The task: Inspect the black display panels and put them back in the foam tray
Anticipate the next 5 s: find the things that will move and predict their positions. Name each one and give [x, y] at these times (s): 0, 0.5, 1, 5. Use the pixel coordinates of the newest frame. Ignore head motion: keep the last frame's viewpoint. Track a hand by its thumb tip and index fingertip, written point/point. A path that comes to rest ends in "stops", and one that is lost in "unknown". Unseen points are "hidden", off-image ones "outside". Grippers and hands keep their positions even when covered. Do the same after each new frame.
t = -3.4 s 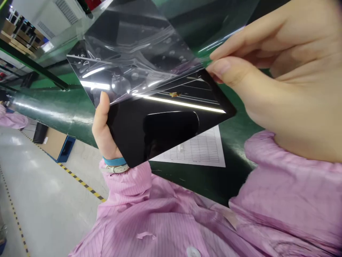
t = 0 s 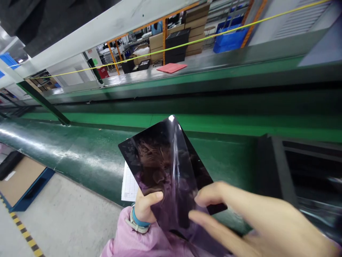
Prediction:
left hand: [160, 192]/[157, 174] [161, 197]/[156, 177] [168, 201]/[163, 177] unknown
right hand: [194, 197]/[200, 190] [202, 168]/[193, 145] [199, 176]/[177, 174] unknown

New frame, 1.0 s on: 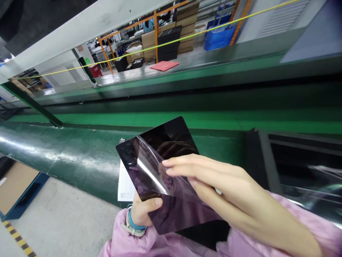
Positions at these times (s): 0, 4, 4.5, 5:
black display panel: [168, 177] hidden [190, 161] [180, 171]

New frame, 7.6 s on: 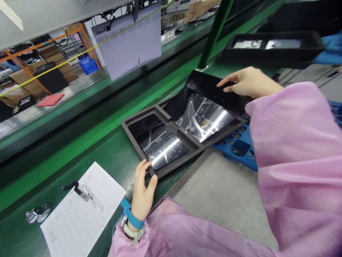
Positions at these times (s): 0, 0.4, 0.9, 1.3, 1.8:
black display panel: [214, 92] [240, 57] [116, 173] [86, 194] [65, 197]
left hand: [153, 175]/[152, 164] [151, 174]/[149, 163] [104, 191]/[102, 174] [77, 201]/[80, 202] [49, 217]/[58, 197]

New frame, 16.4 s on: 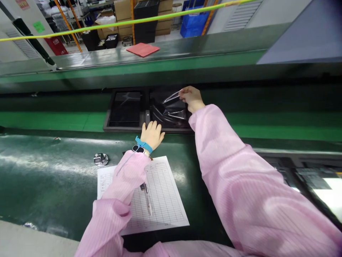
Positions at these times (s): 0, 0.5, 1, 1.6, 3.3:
foam tray with black panels: [148, 111] [141, 111] [132, 114] stops
foam tray with silver-backed panels: [315, 186] [315, 186] [315, 186] outside hidden
left hand: [163, 132]/[160, 126] [156, 132]/[154, 127] [120, 164]/[118, 151] [105, 161]/[96, 146] [109, 167]/[106, 157]
right hand: [178, 90]/[179, 92] [173, 95]/[177, 94] [172, 146]/[169, 137] [222, 221]/[233, 210] unknown

